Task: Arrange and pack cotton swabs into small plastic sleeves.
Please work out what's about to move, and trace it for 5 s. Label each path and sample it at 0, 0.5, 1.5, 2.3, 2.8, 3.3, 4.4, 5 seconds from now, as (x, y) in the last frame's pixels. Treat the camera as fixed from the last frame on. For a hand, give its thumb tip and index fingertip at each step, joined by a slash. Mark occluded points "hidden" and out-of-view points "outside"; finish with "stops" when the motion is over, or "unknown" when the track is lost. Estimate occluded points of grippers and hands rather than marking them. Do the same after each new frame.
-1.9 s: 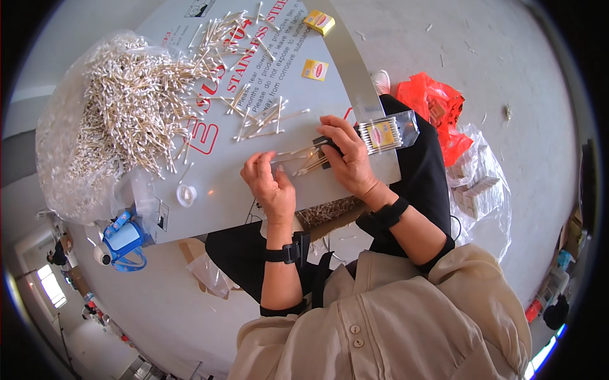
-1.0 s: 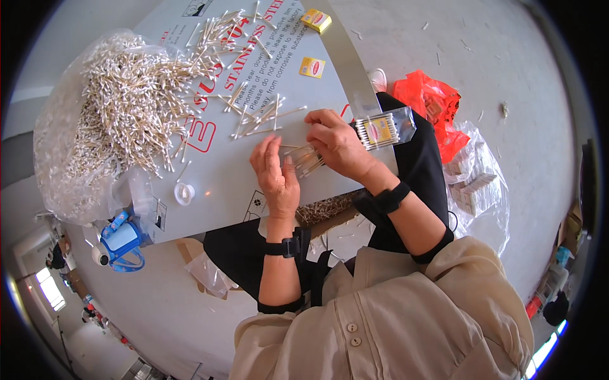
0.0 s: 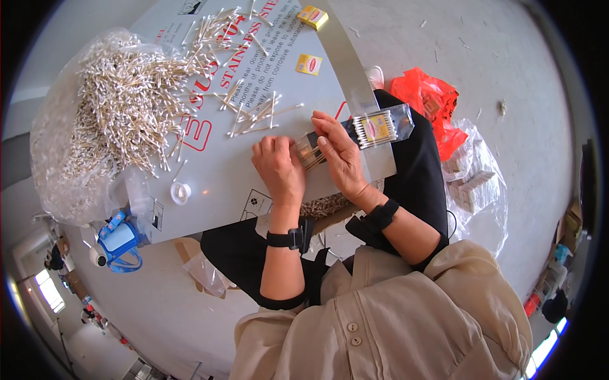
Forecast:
left hand: (292, 147)/(290, 142) (291, 150)/(292, 146) (282, 155)/(281, 146) (220, 193)/(214, 164) (276, 251)/(274, 239) (255, 140)/(254, 130) (244, 136)/(240, 127) (267, 114)/(263, 111)
right hand: (321, 138)/(314, 121) (324, 139)/(317, 122) (323, 143)/(316, 128) (325, 137)/(317, 122) (318, 135)/(315, 122) (315, 144)/(311, 129) (312, 150)/(312, 132) (313, 150)/(312, 133)

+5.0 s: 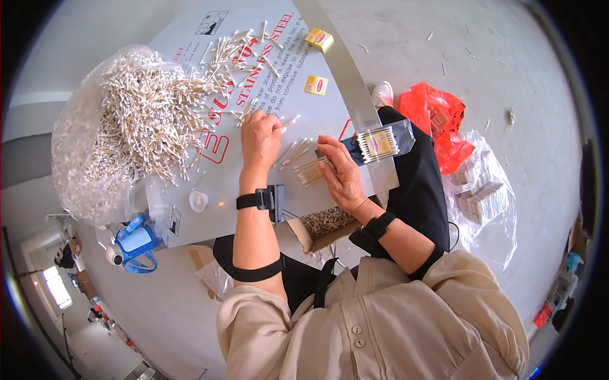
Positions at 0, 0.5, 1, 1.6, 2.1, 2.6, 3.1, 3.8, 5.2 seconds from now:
left hand: (280, 130)/(276, 128) (268, 147)/(264, 149) (256, 153)/(255, 156) (238, 175)/(238, 178) (279, 157)/(273, 162) (267, 149)/(265, 151) (254, 146)/(250, 141) (271, 131)/(269, 131) (265, 141)/(262, 139)

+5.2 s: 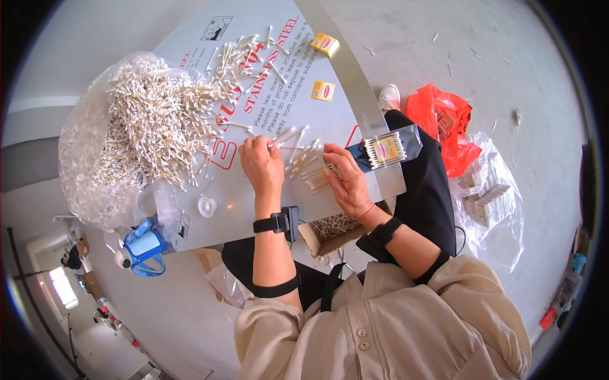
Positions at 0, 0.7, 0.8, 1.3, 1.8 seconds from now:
left hand: (273, 147)/(270, 145) (270, 131)/(266, 132) (266, 129)/(263, 130) (286, 190)/(285, 193) (269, 137)/(264, 142)

